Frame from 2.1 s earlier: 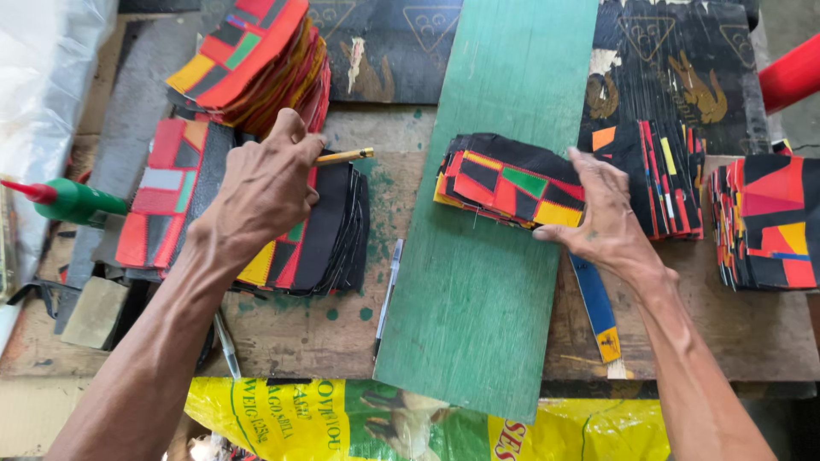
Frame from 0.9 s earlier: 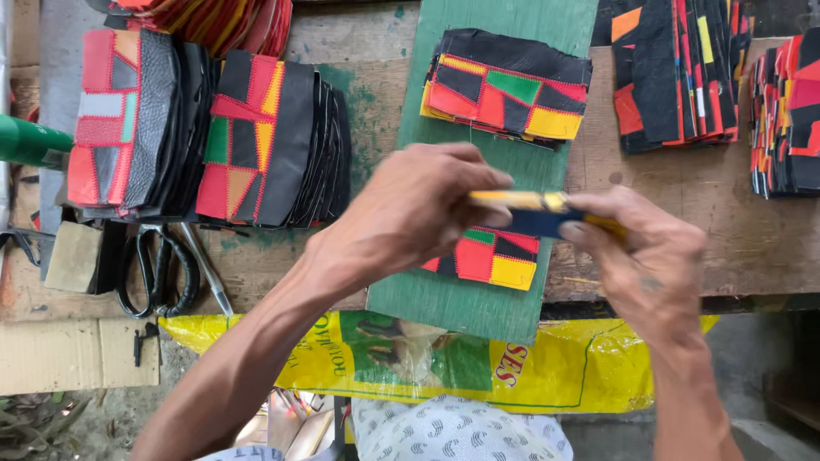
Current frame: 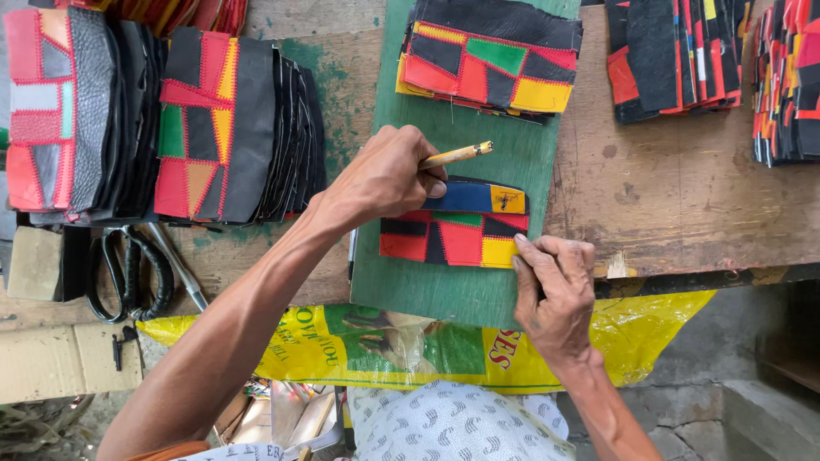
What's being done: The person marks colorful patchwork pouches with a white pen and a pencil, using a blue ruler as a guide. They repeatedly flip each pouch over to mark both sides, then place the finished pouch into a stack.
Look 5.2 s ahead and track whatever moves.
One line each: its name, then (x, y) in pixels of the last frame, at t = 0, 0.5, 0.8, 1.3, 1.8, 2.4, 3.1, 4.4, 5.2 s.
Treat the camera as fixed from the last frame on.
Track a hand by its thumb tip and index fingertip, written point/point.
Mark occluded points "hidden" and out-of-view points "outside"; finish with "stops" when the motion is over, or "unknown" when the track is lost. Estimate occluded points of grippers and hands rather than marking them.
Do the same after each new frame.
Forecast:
yellow pencil: (446, 158) (451, 155) (451, 156) (455, 157) (456, 159) (451, 163) (454, 166) (455, 170) (541, 155)
blue ruler template with yellow end: (464, 197) (467, 196) (466, 197) (467, 196) (466, 198) (464, 200) (466, 201) (461, 197) (413, 193)
left hand: (435, 187)/(434, 177) (438, 186)/(437, 174) (438, 185)/(437, 175) (440, 187)/(435, 176) (441, 188)/(434, 178) (432, 197)/(434, 177) (416, 197)/(418, 164) (406, 193)/(408, 175) (562, 181)/(553, 168)
right hand: (515, 256)/(519, 235) (521, 256)/(511, 221) (520, 255)/(511, 218) (520, 254)/(511, 214) (521, 255)/(512, 211) (523, 256)/(511, 213) (524, 256)/(509, 213) (504, 259)/(490, 206) (451, 254)/(450, 212)

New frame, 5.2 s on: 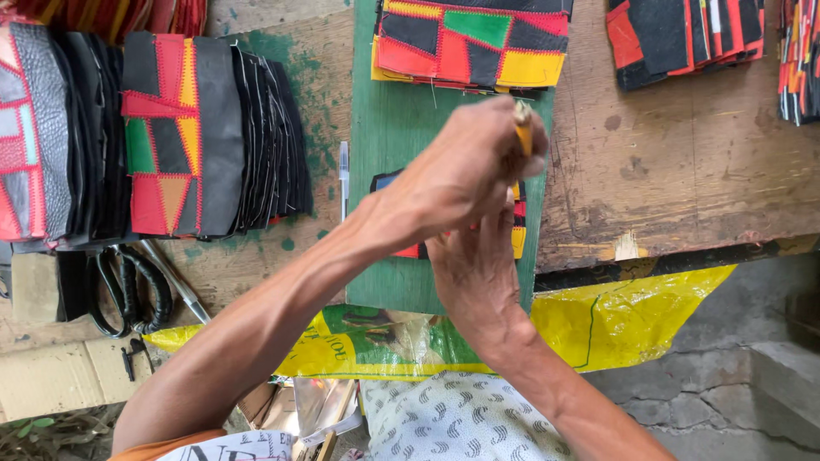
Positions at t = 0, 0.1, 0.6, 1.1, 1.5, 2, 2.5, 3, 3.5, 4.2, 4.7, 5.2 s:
yellow pencil: (524, 138) (545, 151) (553, 161) (567, 151) (547, 138) (358, 150) (349, 158) (548, 156) (325, 190) (357, 203) (350, 169) (379, 194)
blue ruler template with yellow end: (400, 184) (405, 185) (412, 183) (412, 184) (401, 183) (442, 190) (440, 189) (399, 192) (440, 189) stops
left hand: (548, 166)/(539, 151) (543, 176)/(533, 163) (519, 189)/(530, 175) (518, 175)/(540, 159) (520, 161)/(534, 143) (382, 165)/(377, 157) (373, 170)/(363, 163) (512, 163)/(525, 147) (351, 188)/(346, 183) (363, 205)/(361, 189) (375, 185)/(371, 180) (383, 197)/(381, 192)
right hand: (445, 246)/(440, 202) (440, 245)/(437, 203) (439, 247)/(429, 201) (438, 243)/(430, 195) (444, 246)/(436, 200) (451, 244)/(408, 190) (450, 243)/(404, 188) (437, 246)/(433, 197) (445, 244)/(402, 189) stops

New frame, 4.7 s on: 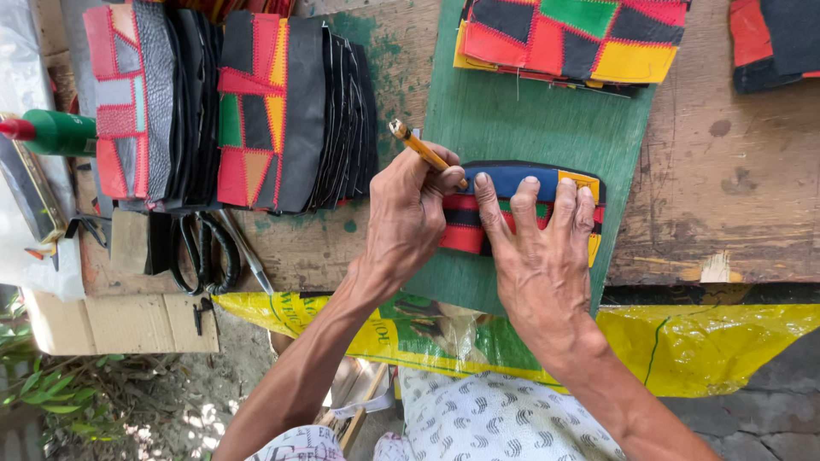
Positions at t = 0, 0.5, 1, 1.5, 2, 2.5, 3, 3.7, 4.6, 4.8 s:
yellow pencil: (428, 155) (456, 185) (597, 134) (618, 165) (386, 169) (404, 188) (451, 176) (539, 190) (256, 252) (144, 278)
blue ruler template with yellow end: (525, 183) (523, 182) (521, 177) (480, 176) (525, 182) (649, 196) (661, 200) (663, 197) (615, 198) (601, 175)
patchwork pouch with thin green strip and yellow corner: (521, 213) (521, 213) (521, 213) (521, 213) (521, 213) (521, 213) (521, 213) (521, 213) (517, 220) (502, 224)
left hand: (452, 174)/(448, 168) (459, 188)/(459, 183) (604, 173)/(601, 158) (585, 200)/(608, 180) (430, 164)/(432, 162) (438, 187)/(436, 185) (479, 188)/(477, 182) (566, 197)/(567, 187) (345, 231)/(343, 215) (220, 256)/(225, 247)
right hand: (514, 242)/(482, 181) (508, 241)/(482, 181) (490, 245)/(502, 195) (486, 250)/(488, 199) (544, 197)/(564, 170) (634, 221)/(652, 223) (649, 224)/(661, 218) (650, 219)/(663, 215) (574, 248)/(615, 192) (565, 234)/(604, 201)

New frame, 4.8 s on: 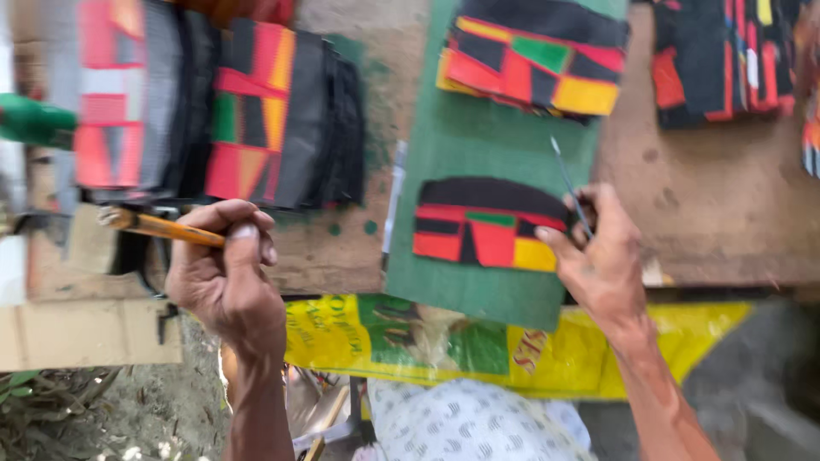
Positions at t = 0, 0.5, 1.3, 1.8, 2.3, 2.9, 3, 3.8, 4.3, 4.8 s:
yellow pencil: (177, 232) (317, 75) (426, 181) (546, 216) (508, 158) (514, 150) (512, 150) (516, 153) (517, 154) (523, 155)
blue ruler template with yellow end: (571, 190) (701, 61) (668, 222) (573, 232) (522, 203) (529, 199) stops
patchwork pouch with thin green strip and yellow corner: (489, 225) (559, 108) (564, 78) stops
patchwork pouch with tan patch and green square: (265, 113) (306, 147) (497, 245) (518, 248) (510, 233) stops
left hand: (247, 221)/(253, 214) (294, 123)/(293, 42) (449, 222)/(440, 207) (513, 223)/(530, 207) (492, 190)/(495, 180) (498, 185)/(497, 175) stops
right hand: (541, 239)/(573, 212) (638, 103)/(672, 76) (656, 248)/(661, 224) (590, 230)/(597, 201) (543, 285)/(533, 256) (529, 297)/(528, 251) (530, 296)/(529, 250) (532, 285)/(528, 246) stops

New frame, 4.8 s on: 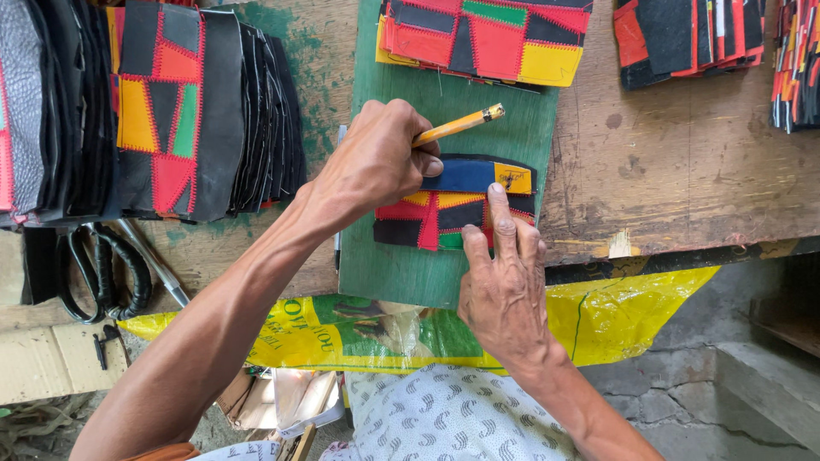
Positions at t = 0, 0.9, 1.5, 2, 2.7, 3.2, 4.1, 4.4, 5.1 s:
yellow pencil: (454, 127) (452, 139) (465, 153) (431, 6) (588, 149) (596, 150) (395, 132) (352, 151) (570, 146)
blue ruler template with yellow end: (469, 175) (464, 181) (465, 180) (452, 183) (424, 176) (421, 176) (464, 186) (454, 188) (410, 182)
left hand: (435, 167)/(430, 156) (413, 168)/(423, 157) (417, 178)/(417, 162) (457, 24)/(450, 59) (547, 176)/(561, 165) (548, 170)/(563, 158) (416, 150)/(420, 144) (376, 164)/(376, 155) (530, 168)/(556, 152)
right hand: (479, 268)/(472, 227) (471, 271)/(447, 193) (469, 261)/(444, 190) (456, 259)/(432, 186) (452, 256)/(437, 196) (450, 258)/(436, 199) (462, 264)/(426, 185) (458, 267)/(417, 186) (455, 267)/(435, 202)

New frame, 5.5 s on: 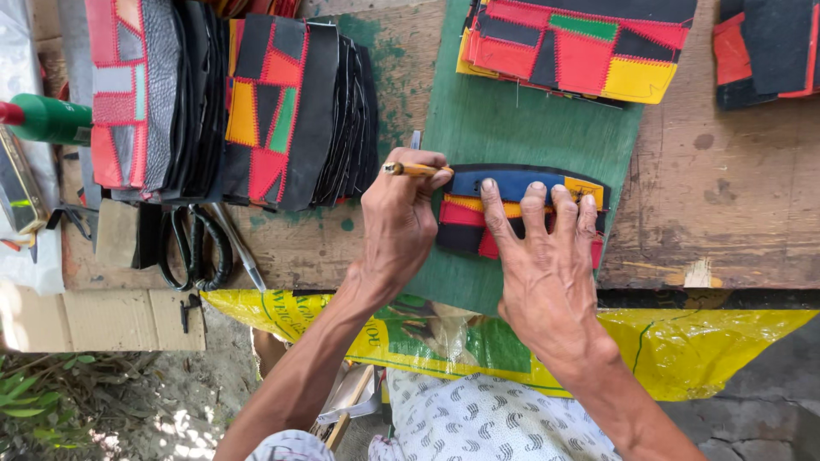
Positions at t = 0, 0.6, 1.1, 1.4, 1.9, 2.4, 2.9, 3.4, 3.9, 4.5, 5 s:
yellow pencil: (416, 169) (443, 172) (429, 147) (442, 152) (468, 194) (600, 152) (623, 189) (391, 174) (411, 179) (433, 187) (489, 190)
blue ruler template with yellow end: (525, 186) (529, 185) (527, 181) (529, 183) (528, 186) (522, 185) (482, 183) (515, 185) (647, 189) (640, 187) (645, 200)
left hand: (430, 179)/(436, 165) (446, 182)/(450, 167) (452, 166)/(451, 155) (460, 170)/(457, 159) (472, 190)/(478, 178) (594, 190)/(599, 174) (588, 201)/(615, 189) (428, 174)/(433, 167) (444, 185)/(444, 178) (457, 187)/(450, 181) (521, 198)/(517, 192)
right hand: (517, 272)/(488, 184) (516, 272)/(488, 184) (517, 268)/(491, 182) (517, 264)/(493, 181) (512, 270)/(492, 187) (498, 257)/(503, 205) (496, 248)/(494, 194) (552, 207)/(557, 169) (632, 223)/(651, 218) (622, 224)/(644, 224) (631, 233)/(651, 228)

